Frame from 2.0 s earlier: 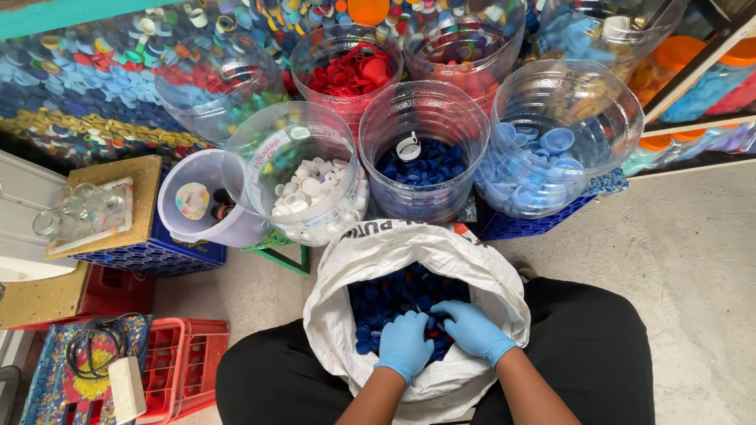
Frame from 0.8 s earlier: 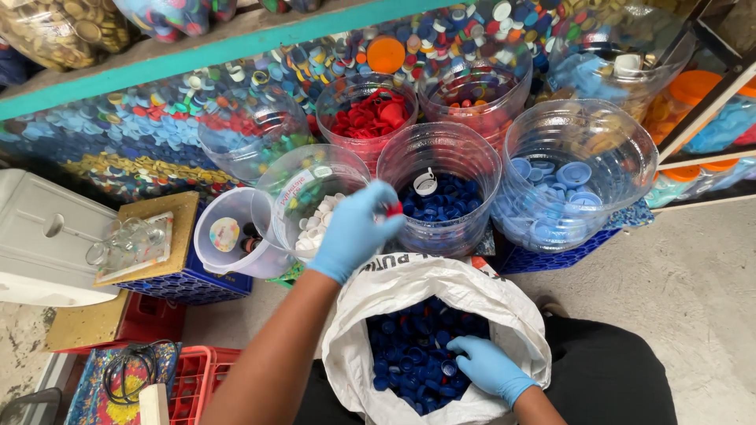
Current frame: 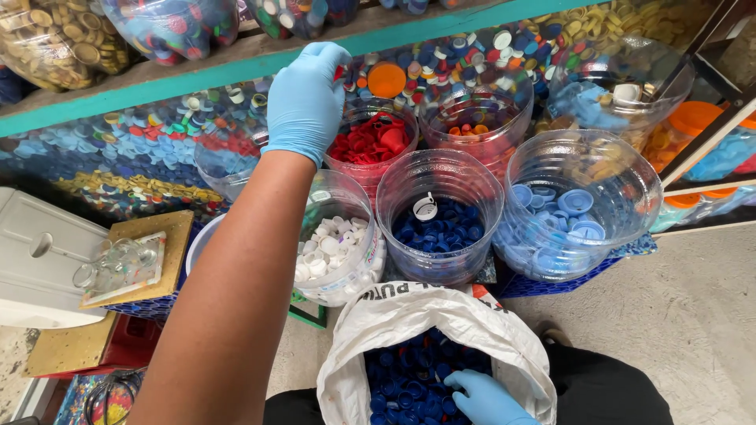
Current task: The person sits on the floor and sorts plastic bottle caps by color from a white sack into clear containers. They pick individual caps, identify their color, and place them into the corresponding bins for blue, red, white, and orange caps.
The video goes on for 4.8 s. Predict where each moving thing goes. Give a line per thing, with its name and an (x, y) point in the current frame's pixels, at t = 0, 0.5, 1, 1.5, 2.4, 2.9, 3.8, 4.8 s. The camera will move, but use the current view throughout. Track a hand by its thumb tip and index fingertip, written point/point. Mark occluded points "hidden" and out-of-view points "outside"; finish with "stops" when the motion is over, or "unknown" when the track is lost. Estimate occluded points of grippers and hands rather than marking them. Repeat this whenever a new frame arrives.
left hand: (336, 79)/(345, 58) (354, 99)/(353, 66) (359, 108)/(356, 70) (358, 114)/(358, 75) (359, 110)/(366, 72) (372, 155)/(372, 108) (436, 399)/(437, 375) outside/(441, 397)
right hand: (456, 394)/(442, 383) (454, 395)/(441, 382) (453, 396)/(440, 383) (452, 396)/(440, 384) (451, 397)/(440, 385) (456, 398)/(439, 384) (448, 398)/(444, 381) (470, 133)/(464, 127)

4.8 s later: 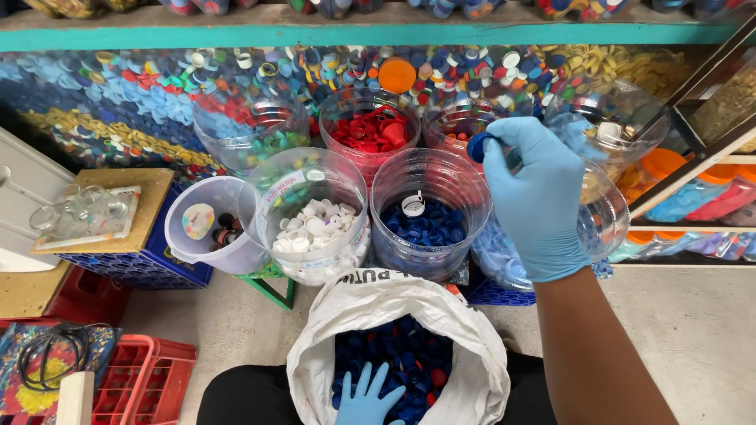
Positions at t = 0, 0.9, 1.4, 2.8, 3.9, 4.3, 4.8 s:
left hand: (404, 422)/(406, 388) (396, 419)/(408, 397) outside/(407, 401) (394, 424)/(407, 398) (396, 423)/(409, 399) outside/(405, 403) (393, 422)/(408, 398)
right hand: (492, 139)/(488, 132) (468, 150)/(468, 137) (385, 327)/(380, 304) (438, 229)/(426, 218) (439, 184)/(444, 147) (405, 295)/(398, 288) (423, 392)/(416, 381)

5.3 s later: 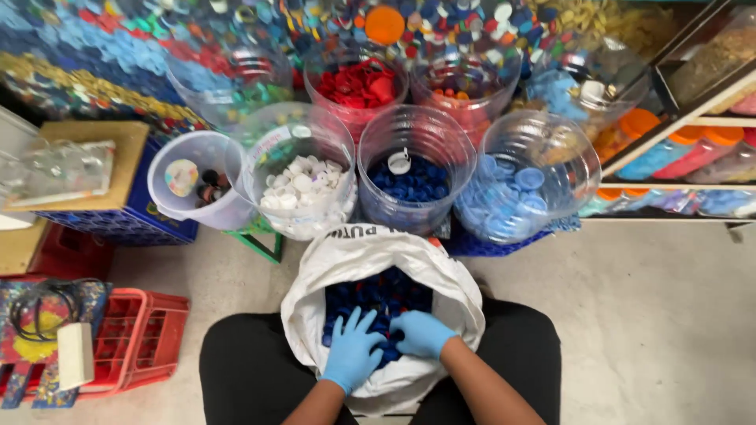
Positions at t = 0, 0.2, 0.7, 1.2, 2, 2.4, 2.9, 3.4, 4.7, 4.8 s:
dark blue bottle cap: hidden hidden (393, 294) (440, 161) (448, 140) hidden hidden hidden hidden hidden
right hand: (399, 343)/(391, 336) (404, 341)/(398, 337) (395, 302)/(386, 286) (437, 171)/(433, 154) (451, 126)/(470, 106) (449, 149)/(455, 125) (409, 309)/(395, 312) (411, 319)/(406, 318) (499, 85)/(492, 77) (499, 84)/(493, 74)

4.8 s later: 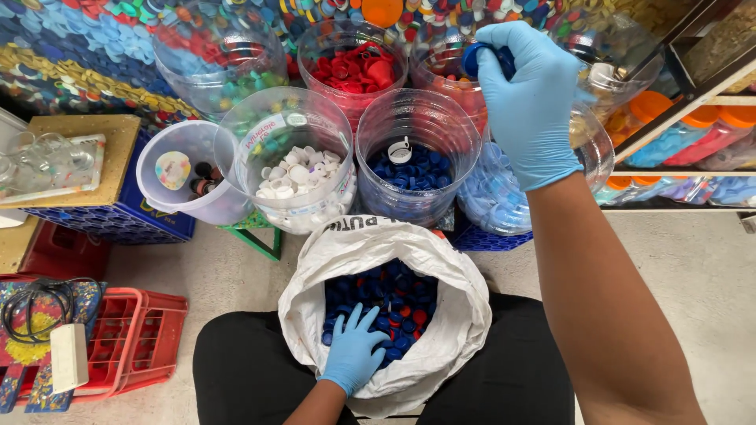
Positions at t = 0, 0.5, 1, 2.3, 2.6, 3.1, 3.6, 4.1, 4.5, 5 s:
red bottle cap: hidden hidden hidden hidden hidden (386, 248) (396, 186) (391, 184) (372, 255) (383, 320)
dark blue bottle cap: hidden hidden hidden hidden hidden (401, 243) (416, 179) (414, 176) (392, 246) (396, 312)
right hand: (486, 46)/(478, 33) (483, 58)/(474, 46) (478, 49)/(469, 40) (396, 326)/(391, 310) (396, 317)/(393, 302) (393, 252)/(386, 237) (412, 192)/(402, 167) (407, 189)/(400, 169) (383, 257)/(375, 247) (390, 319)/(389, 316)

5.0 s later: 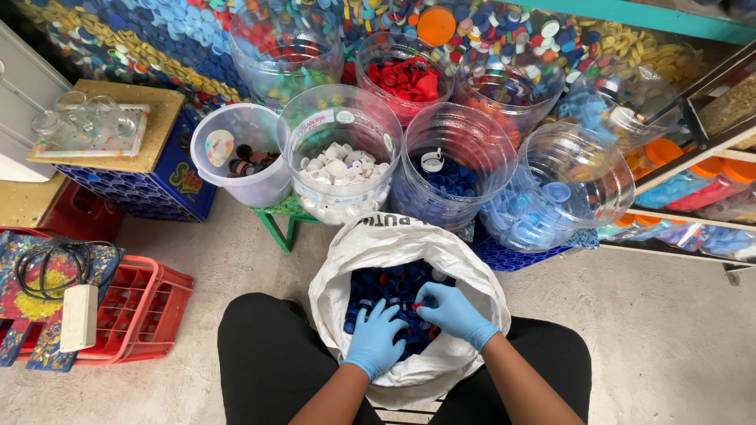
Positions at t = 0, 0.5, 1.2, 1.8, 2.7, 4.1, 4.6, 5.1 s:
white woven sack: (408, 308) (408, 308) (408, 308) (408, 308) (392, 309) (340, 292) (343, 283) (346, 281)
red bottle cap: (418, 307) (409, 323) (405, 329) (400, 334) hidden hidden hidden hidden
dark blue bottle cap: (425, 303) (417, 320) (508, 124) hidden hidden hidden hidden hidden
left hand: (404, 342)/(407, 328) (406, 335)/(408, 314) (402, 336)/(406, 326) (387, 319)/(373, 279) (307, 304)/(299, 289) (248, 294)/(237, 281) (199, 270)/(230, 257) unknown
right hand: (419, 309)/(418, 307) (408, 329)/(405, 304) (496, 135)/(511, 92) (501, 191)/(499, 170) (466, 288)/(461, 275) (423, 267)/(418, 264) (429, 273)/(426, 267) (435, 270)/(430, 265)

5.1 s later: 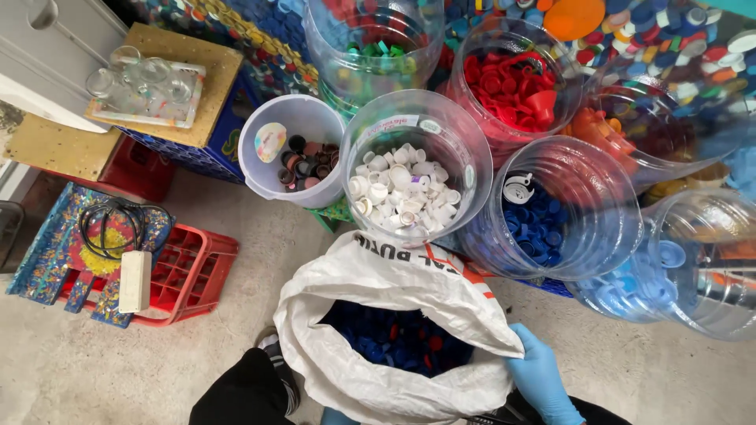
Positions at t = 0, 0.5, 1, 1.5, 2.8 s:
white woven sack: (396, 333) (392, 331) (367, 362) (324, 371) (187, 379)
right hand: (499, 349)/(494, 340) (495, 354)/(488, 343) (432, 383)/(423, 378) (406, 367)/(404, 371) (424, 397)/(420, 357)

